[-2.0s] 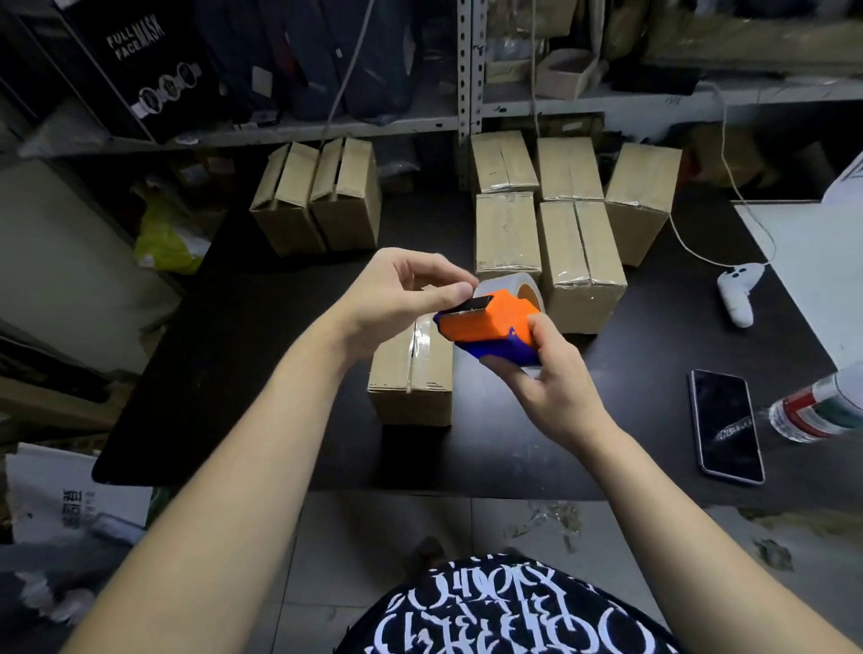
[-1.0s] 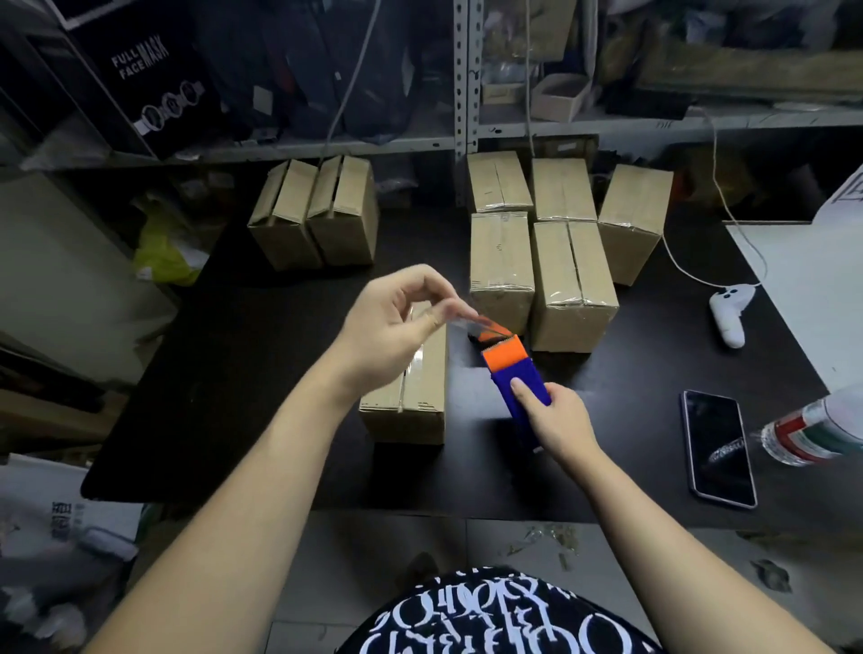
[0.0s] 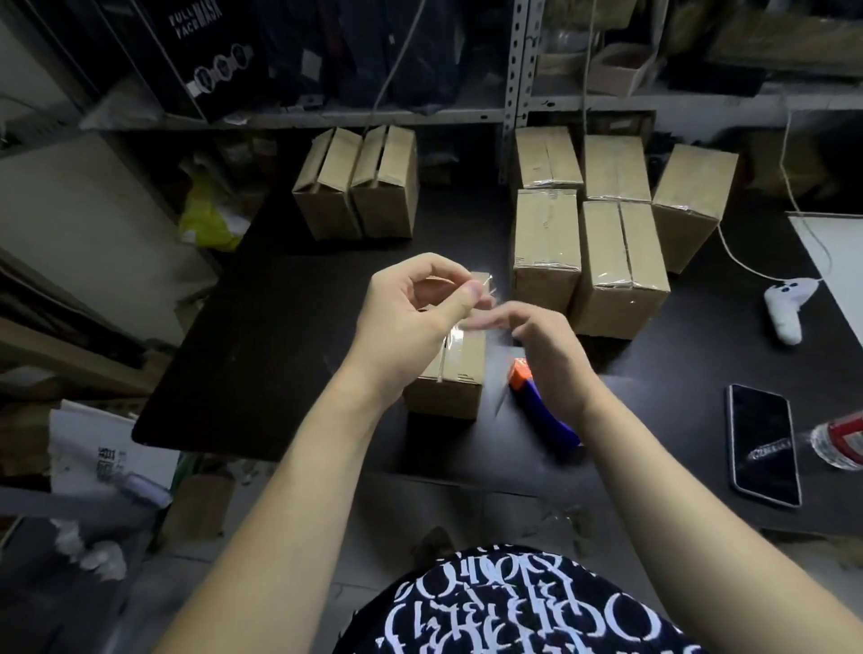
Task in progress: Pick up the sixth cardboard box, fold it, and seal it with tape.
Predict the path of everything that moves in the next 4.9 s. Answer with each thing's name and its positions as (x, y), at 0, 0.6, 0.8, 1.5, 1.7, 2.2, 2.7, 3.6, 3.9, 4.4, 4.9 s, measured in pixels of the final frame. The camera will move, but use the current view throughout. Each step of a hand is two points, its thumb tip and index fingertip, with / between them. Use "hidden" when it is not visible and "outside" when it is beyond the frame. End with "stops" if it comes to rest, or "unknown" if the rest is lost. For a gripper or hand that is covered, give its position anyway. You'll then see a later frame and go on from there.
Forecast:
strip of clear tape: (483, 299) (425, 373) (427, 380) (438, 380) (439, 377) (443, 387) (444, 392) (454, 353) (466, 348) (452, 395) (454, 393)
left hand: (474, 287)/(473, 288) (367, 324)/(370, 335) (365, 335)/(365, 341) (374, 356)/(371, 360) (370, 362)/(365, 364) (396, 375)/(390, 384) (402, 384)/(398, 389) (414, 351)/(415, 339) (424, 349)/(429, 339) (413, 392)/(421, 390) (429, 389)/(415, 399)
right hand: (511, 330)/(471, 330) (479, 397)/(483, 404) (486, 395)/(487, 397) (514, 384)/(515, 383) (513, 377)/(520, 372) (490, 384)/(502, 378) (484, 387)/(482, 395) (495, 351)/(493, 351) (509, 348)/(501, 348) (495, 405)/(489, 391) (486, 403)/(489, 391)

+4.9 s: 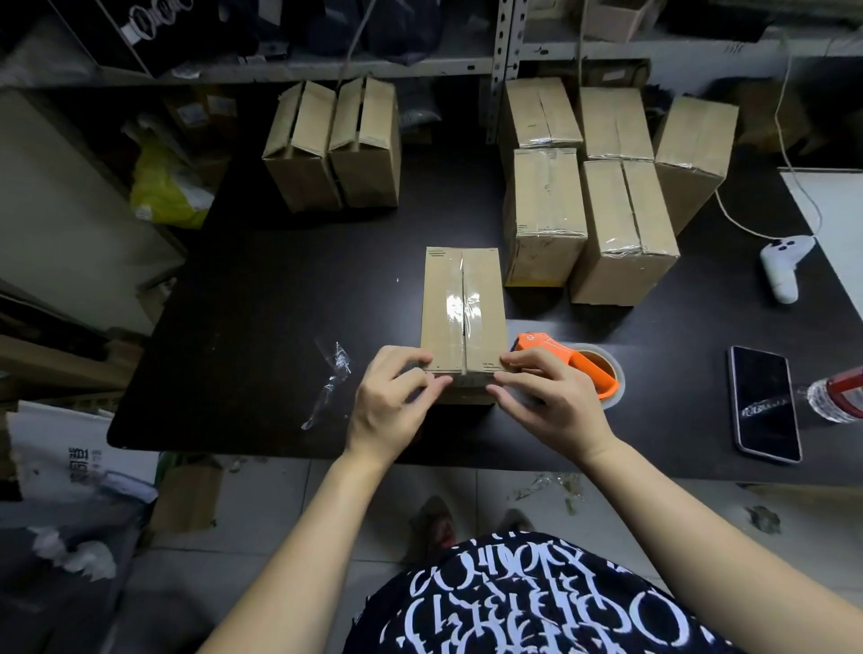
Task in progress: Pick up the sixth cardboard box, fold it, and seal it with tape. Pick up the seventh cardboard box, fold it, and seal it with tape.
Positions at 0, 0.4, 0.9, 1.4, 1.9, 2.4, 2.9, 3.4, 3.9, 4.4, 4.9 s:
small cardboard box: (464, 324) (461, 320) (461, 322) (460, 290) (454, 267) (471, 212) (482, 207) stops
small cardboard box: (364, 140) (364, 140) (364, 140) (364, 140) (364, 140) (364, 140) (364, 140) (368, 136) (373, 169) (387, 229) (456, 330)
left hand: (439, 372)/(424, 384) (444, 378)/(424, 355) (430, 391)/(421, 383) (450, 353)/(432, 338) (434, 289)/(432, 288) (439, 221)/(437, 224) (360, 176)/(352, 164) (343, 146)/(339, 140) (355, 172)/(344, 179) (400, 247)/(368, 257) (423, 329)/(416, 339)
right hand: (499, 384)/(502, 370) (491, 374)/(508, 352) (496, 386)/(508, 368) (508, 344)/(503, 326) (499, 314)/(508, 287) (483, 224)/(504, 235) (434, 184)/(447, 153) (372, 146)/(394, 136) (370, 178)/(385, 179) (393, 270)/(428, 239) (489, 387)/(509, 308)

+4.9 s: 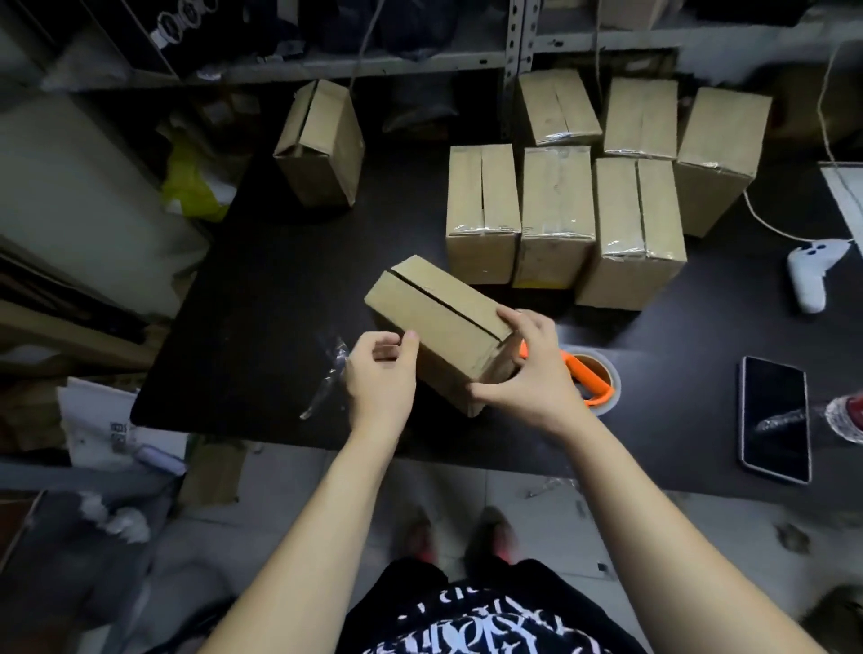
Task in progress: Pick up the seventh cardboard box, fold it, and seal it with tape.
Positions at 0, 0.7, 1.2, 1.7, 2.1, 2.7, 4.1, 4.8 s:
orange and blue tape dispenser: (577, 376) (565, 367) (553, 293) (474, 285) (469, 290) (536, 324) (529, 316) (519, 319)
small cardboard box: (442, 330) (429, 368) (436, 375) (419, 389) (419, 389) (419, 389) (428, 380) (429, 376)
left hand: (409, 329)/(403, 338) (398, 339)/(387, 321) (399, 319)/(388, 299) (417, 245)/(435, 253) (415, 232)/(422, 241) (347, 151)/(356, 160) (378, 372)/(337, 316) (377, 371)/(332, 324)
right hand: (470, 389)/(498, 310) (537, 386)/(559, 383) (532, 326)/(551, 334) (454, 344)/(481, 325) (450, 345)/(481, 326) (521, 360)/(540, 345) (505, 361)/(521, 306) (499, 358)/(508, 306)

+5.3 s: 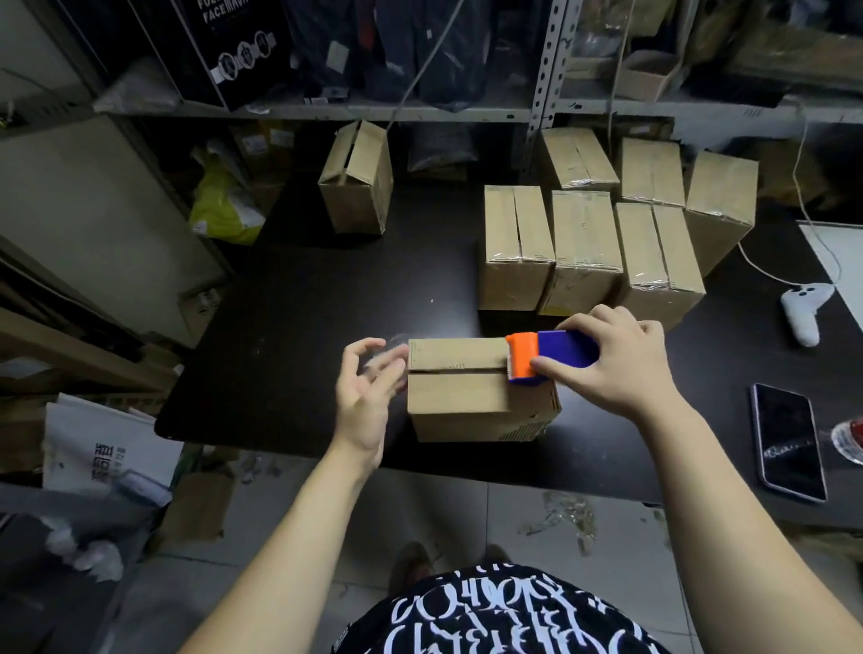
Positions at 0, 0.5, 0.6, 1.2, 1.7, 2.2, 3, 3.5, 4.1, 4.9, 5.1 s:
orange and blue tape dispenser: (553, 355) (552, 358) (551, 358) (548, 358) (556, 360) (586, 386) (640, 443) (620, 435) (631, 381) (613, 367) (607, 364)
small cardboard box: (481, 388) (481, 388) (481, 388) (478, 386) (484, 377) (494, 373) (507, 379) (502, 378) (489, 354) (510, 348) (510, 354)
left hand: (407, 366)/(388, 348) (394, 362)/(383, 359) (391, 365)/(383, 365) (409, 370)/(404, 373) (437, 351)/(429, 348) (461, 335)/(436, 331) (473, 333)/(453, 331) (471, 333)/(449, 325) (443, 331)/(424, 340) (520, 340)/(494, 349) (545, 303)/(552, 307)
right hand: (536, 356)/(556, 338) (539, 354)/(561, 354) (538, 355)/(560, 354) (534, 354)/(562, 357) (539, 357)/(563, 359) (576, 381)/(571, 362) (636, 449)/(631, 420) (611, 425)/(610, 414) (623, 377)/(635, 366) (604, 404)/(625, 356) (600, 401)/(618, 353)

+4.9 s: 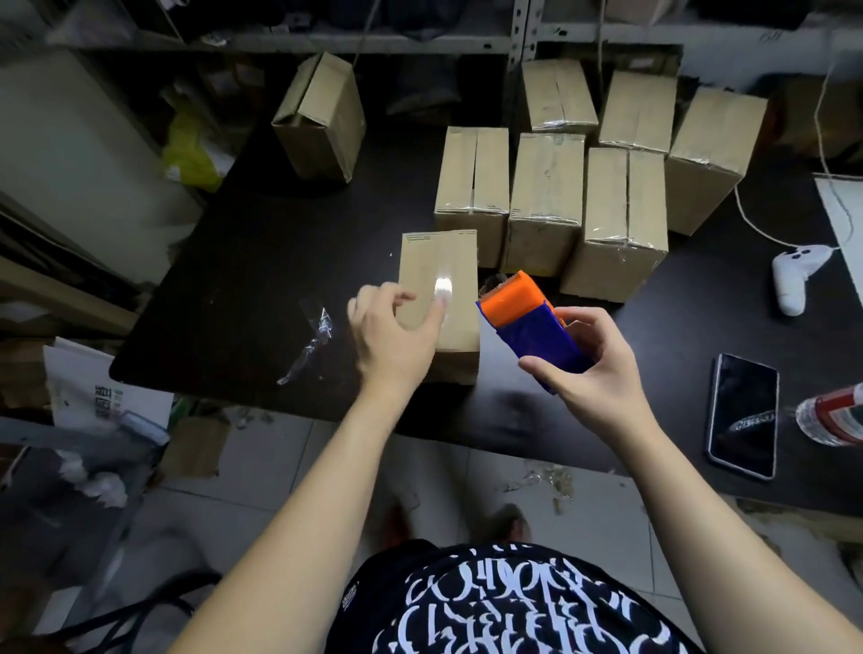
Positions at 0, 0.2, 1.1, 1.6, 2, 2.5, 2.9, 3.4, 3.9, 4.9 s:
orange and blue tape dispenser: (531, 328) (517, 323) (521, 320) (544, 346) (556, 344) (545, 367) stops
strip of clear tape: hidden hidden (486, 261) (505, 270) (477, 269) (460, 299) (422, 343) (427, 347) (438, 349) (440, 360)
left hand: (440, 296)/(417, 305) (458, 255)/(472, 261) (477, 234)/(485, 229) (480, 236)/(485, 236) (445, 228)/(450, 228) (445, 273)/(452, 269) (381, 294)/(387, 295) (358, 305)/(362, 303) (373, 324)/(370, 325) (398, 343)/(397, 344)
right hand: (522, 366)/(551, 316) (512, 362)/(538, 312) (506, 352)/(524, 342) (533, 349)/(543, 366) (535, 362)/(565, 368) (462, 329)/(426, 281) (458, 374)/(457, 374) (499, 367)/(500, 369) (519, 341)/(514, 360) (484, 347)/(483, 358)

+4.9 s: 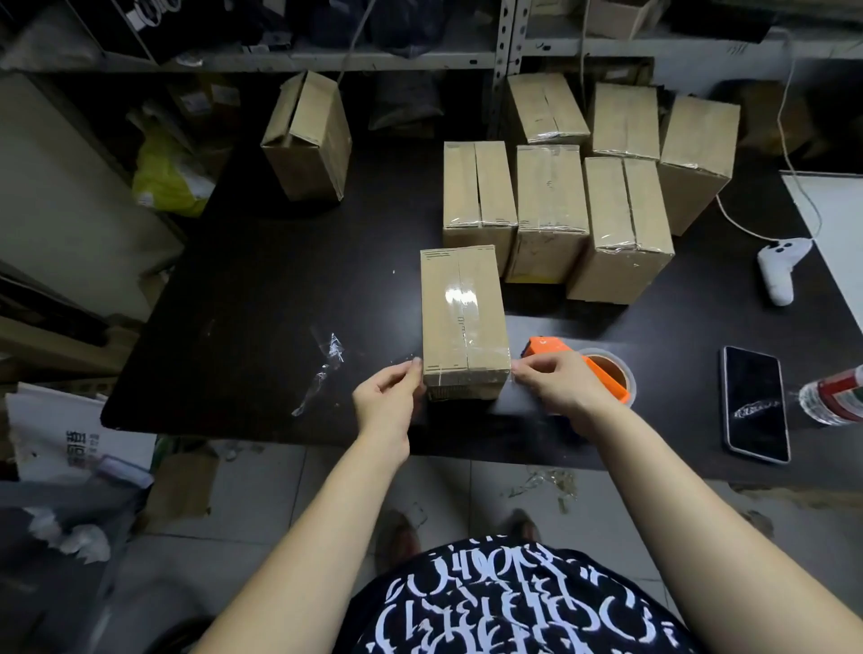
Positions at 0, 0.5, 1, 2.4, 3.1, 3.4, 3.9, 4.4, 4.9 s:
orange and blue tape dispenser: (583, 373) (583, 373) (583, 373) (583, 373) (583, 373) (583, 373) (583, 373) (563, 373) (572, 361)
small cardboard box: (465, 321) (466, 322) (469, 327) (456, 322) (444, 313) (444, 311) (434, 305) (438, 322) (435, 314)
strip of clear tape: (467, 376) (467, 379) (479, 357) (480, 364) (472, 353) (471, 348) hidden hidden hidden
left hand: (421, 362)/(420, 363) (414, 377)/(424, 355) (436, 365)/(442, 350) (440, 386)/(428, 382) (441, 391)/(432, 359) (440, 371)/(424, 321) (404, 285)/(391, 255) (393, 330)/(365, 281) (436, 349)/(386, 341)
right hand: (511, 360)/(508, 371) (516, 373)/(519, 355) (514, 363)/(512, 345) (506, 370)/(518, 349) (501, 361)/(502, 349) (501, 365)/(503, 358) (443, 384)/(479, 348) (541, 369)/(561, 358) (553, 372)/(588, 377)

